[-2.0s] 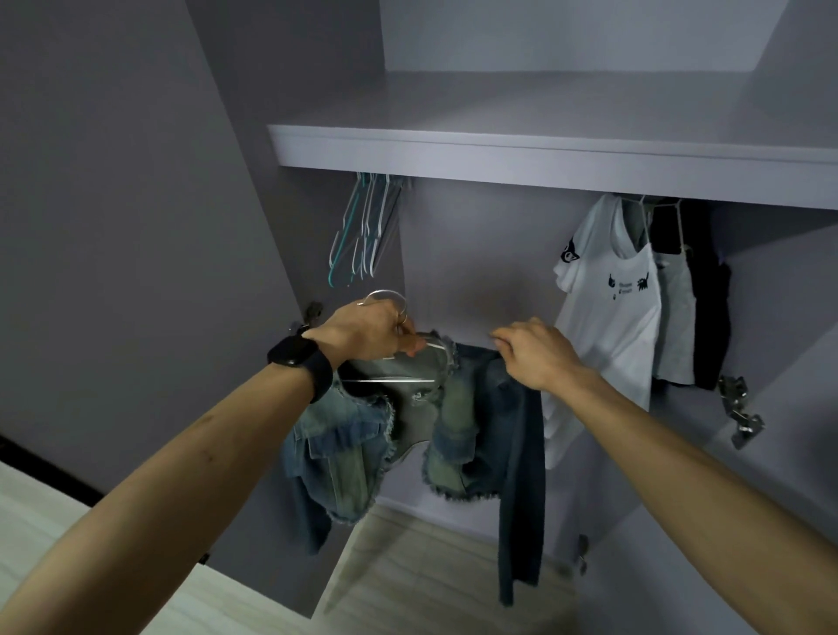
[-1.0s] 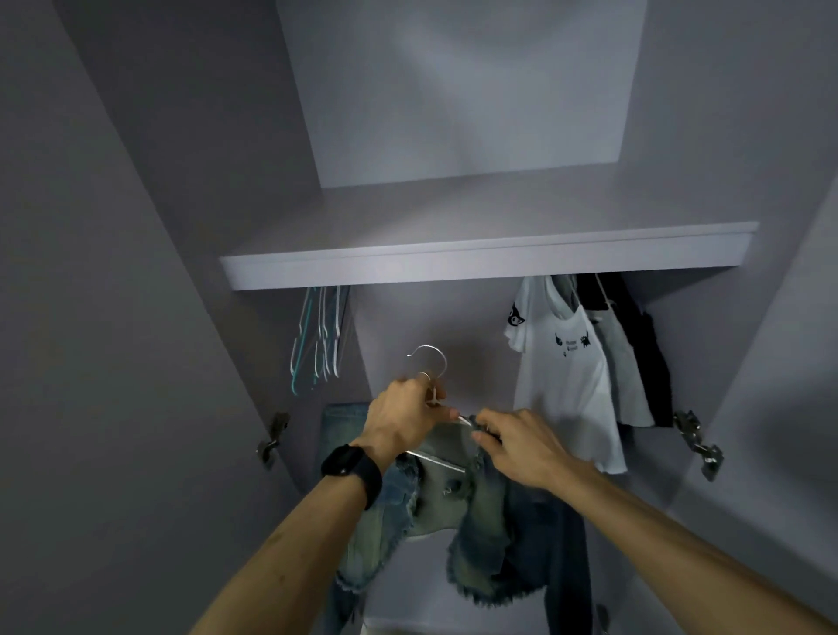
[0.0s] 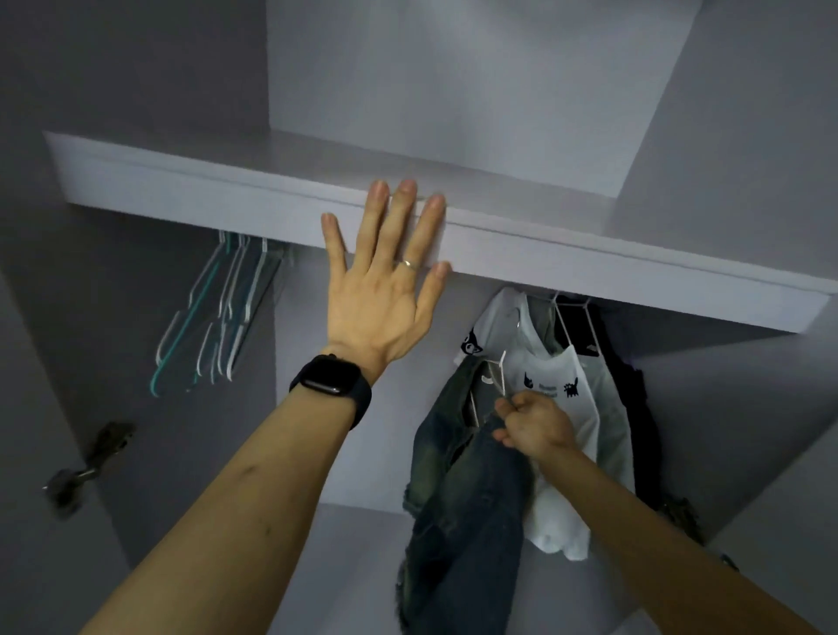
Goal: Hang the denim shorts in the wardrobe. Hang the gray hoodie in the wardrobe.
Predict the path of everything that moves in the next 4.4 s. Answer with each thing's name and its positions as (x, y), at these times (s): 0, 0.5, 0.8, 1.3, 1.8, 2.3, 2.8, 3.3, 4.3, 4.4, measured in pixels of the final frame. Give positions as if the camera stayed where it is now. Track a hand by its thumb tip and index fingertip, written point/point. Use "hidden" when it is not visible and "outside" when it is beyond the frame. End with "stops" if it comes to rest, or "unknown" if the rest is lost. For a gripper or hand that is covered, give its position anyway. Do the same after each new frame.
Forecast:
frayed blue denim garment: (465, 498) (470, 437) (468, 432) (458, 433) (463, 442) (506, 462) (506, 433) stops
white wire hanger: (495, 377) (501, 335) (502, 331) (511, 312) (507, 326) (539, 312) stops
left hand: (438, 260)/(425, 195) (437, 262)/(422, 200) (436, 260)/(422, 198) (435, 261)/(420, 200) (434, 264)/(418, 202) (430, 275)/(419, 205) (464, 579)/(465, 500) outside unknown
right hand: (496, 401)/(498, 413) (506, 334)/(506, 349) (509, 336)/(512, 343) (513, 314)/(518, 318) (511, 344)/(511, 356) (508, 387)/(526, 354) (591, 621)/(589, 594) outside unknown

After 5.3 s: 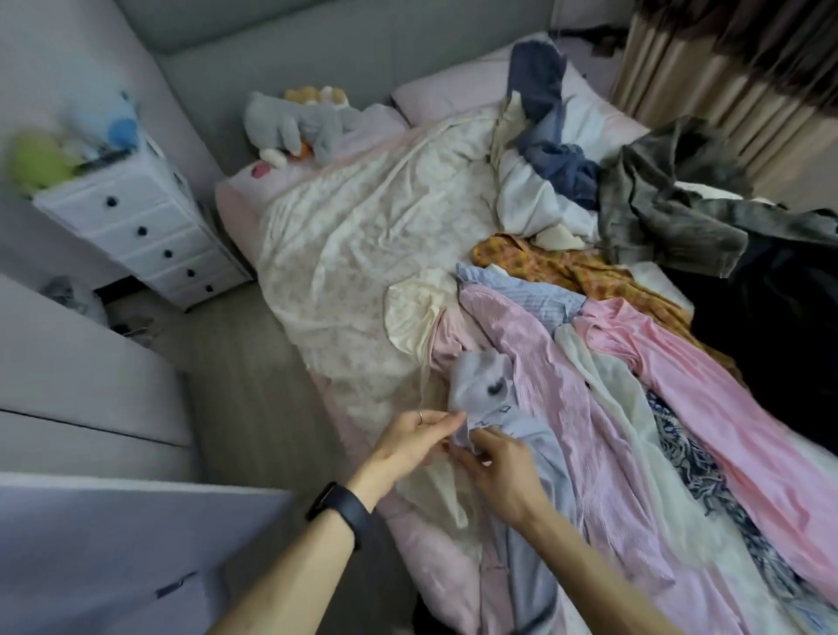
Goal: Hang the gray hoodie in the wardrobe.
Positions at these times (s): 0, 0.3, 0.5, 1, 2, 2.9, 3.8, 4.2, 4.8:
gray hoodie with lettering: (511, 439) (478, 511) (435, 592) outside outside outside outside outside outside
left hand: (466, 416)/(466, 432) (370, 508)/(384, 509) (297, 584)/(313, 582) outside outside unknown
right hand: (454, 452)/(483, 465) (400, 573)/(385, 555) (356, 634)/outside outside outside unknown

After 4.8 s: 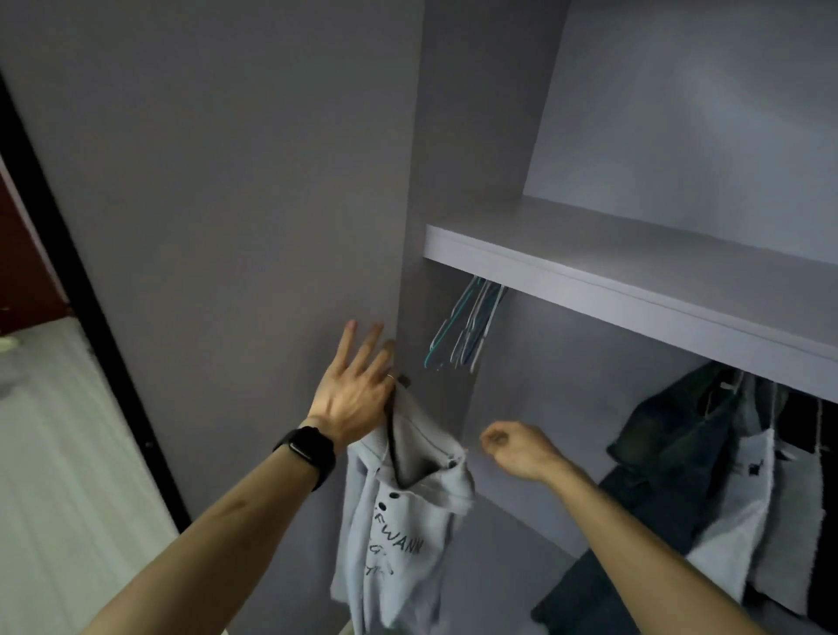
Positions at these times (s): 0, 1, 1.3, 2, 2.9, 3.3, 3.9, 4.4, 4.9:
gray hoodie with lettering: (399, 517) (349, 487) (344, 476) (347, 483) (397, 559) outside (407, 598) (414, 542) (475, 520)
white wire hanger: (488, 325) (477, 316) (475, 308) (496, 305) (486, 489) (504, 489) (521, 469) (594, 425) (541, 454)
left hand: (372, 394)/(375, 378) (359, 362)/(362, 345) (356, 357)/(357, 343) (355, 360)/(350, 352) (418, 482)/(412, 481) (436, 501)/(435, 503) (437, 493)/(432, 495) (457, 400)/(441, 407) (435, 337)/(427, 344)
right hand: (486, 443)/(478, 444) (456, 345)/(456, 356) (453, 345)/(450, 345) (508, 322)/(508, 337) (540, 567)/(556, 630) (521, 616)/(522, 634) (574, 453)/(574, 482) (615, 473)/(608, 475) (573, 457)/(578, 494)

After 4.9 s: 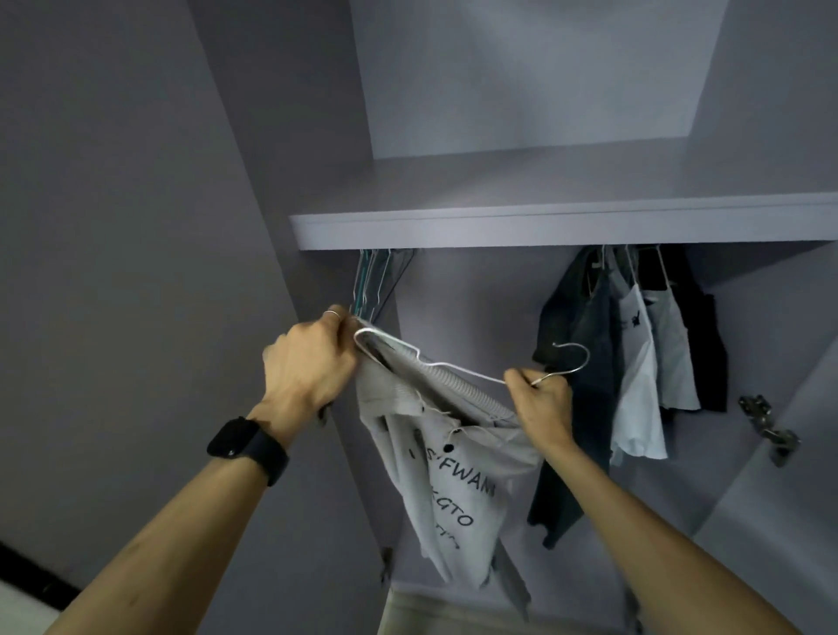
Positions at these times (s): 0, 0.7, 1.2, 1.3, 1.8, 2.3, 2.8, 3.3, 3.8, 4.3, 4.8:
gray hoodie with lettering: (452, 471) (500, 438) (500, 434) (500, 433) (483, 461) (480, 491) (467, 505) (457, 492) (447, 494) (422, 495) (438, 482)
white wire hanger: (484, 386) (514, 361) (480, 355) (483, 367) (470, 350) (457, 359) (469, 390) (446, 379) (430, 384) (437, 391) (412, 384)
left hand: (345, 323)/(341, 333) (348, 293)/(341, 305) (375, 302)/(369, 322) (368, 295)/(360, 313) (419, 358)/(412, 387) (461, 375)/(457, 361) (479, 386)/(467, 401) (452, 364)/(451, 386) (428, 364)/(425, 383) (443, 377)/(437, 394) (413, 369)/(412, 386)
right hand: (510, 375)/(526, 404) (517, 339)/(542, 361) (483, 344)/(506, 359) (484, 353)/(506, 373) (462, 313)/(492, 343) (445, 335)/(467, 361) (530, 347)/(524, 375) (523, 352)/(520, 363) (510, 347)/(521, 373) (476, 380)/(497, 404) (506, 368)/(498, 371)

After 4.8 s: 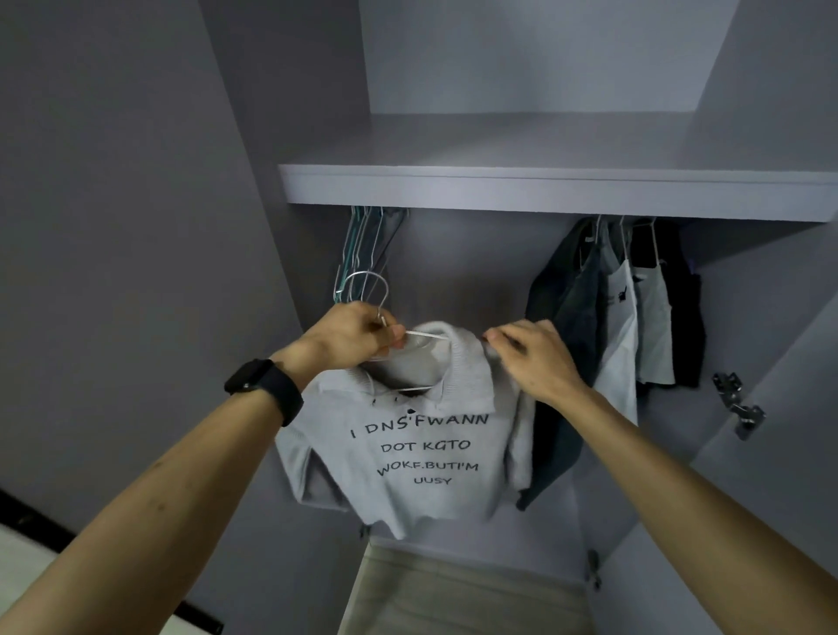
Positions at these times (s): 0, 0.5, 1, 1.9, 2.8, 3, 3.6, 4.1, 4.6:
gray hoodie with lettering: (419, 439) (427, 432) (422, 447) (513, 406) (524, 359) (530, 341) (538, 340) (549, 346) (553, 329)
white wire hanger: (399, 343) (399, 335) (439, 344) (517, 299) (560, 262) (568, 237) (580, 239) (580, 249) (580, 236)
left hand: (401, 328)/(398, 345) (403, 321)/(401, 339) (446, 332)/(433, 349) (473, 223)/(468, 163) (488, 192)/(467, 163) (486, 196)/(465, 165) (483, 198)/(463, 167) (483, 210)/(465, 162) (514, 387)/(514, 355)
right hand: (493, 333)/(486, 336) (528, 354)/(519, 330) (499, 377)/(490, 363) (536, 337)/(545, 348) (549, 291)/(550, 299) (551, 252)/(548, 256) (579, 274)/(588, 275) (569, 300)/(583, 293) (616, 391)/(609, 379)

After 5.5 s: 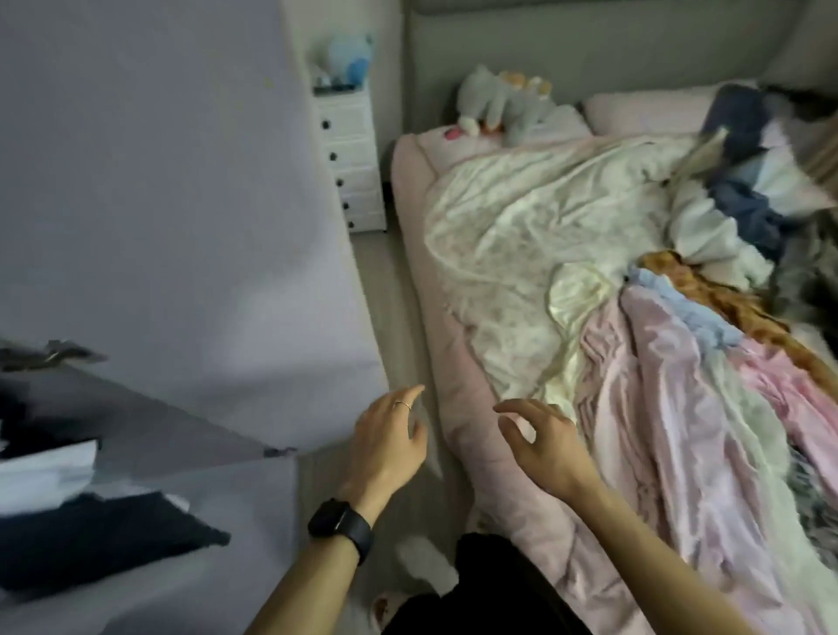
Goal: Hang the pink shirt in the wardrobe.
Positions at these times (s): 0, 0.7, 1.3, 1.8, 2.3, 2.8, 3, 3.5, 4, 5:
pink striped shirt: (694, 432) (694, 432) (670, 453) (701, 474) (600, 454) (405, 491) (334, 504) (84, 487) (115, 542) outside
left hand: (416, 420)/(417, 387) (635, 364)/(645, 347) (621, 358)/(625, 342) (651, 354)/(647, 351) (595, 370)/(575, 354) (240, 398)/(201, 402) (250, 481)/(199, 477) outside outside unknown
right hand: (502, 424)/(494, 412) (735, 412)/(735, 402) (678, 342)/(689, 327) (653, 399)/(652, 387) (603, 346)/(585, 278) (295, 365)/(323, 373) (91, 372)/(153, 379) outside outside outside

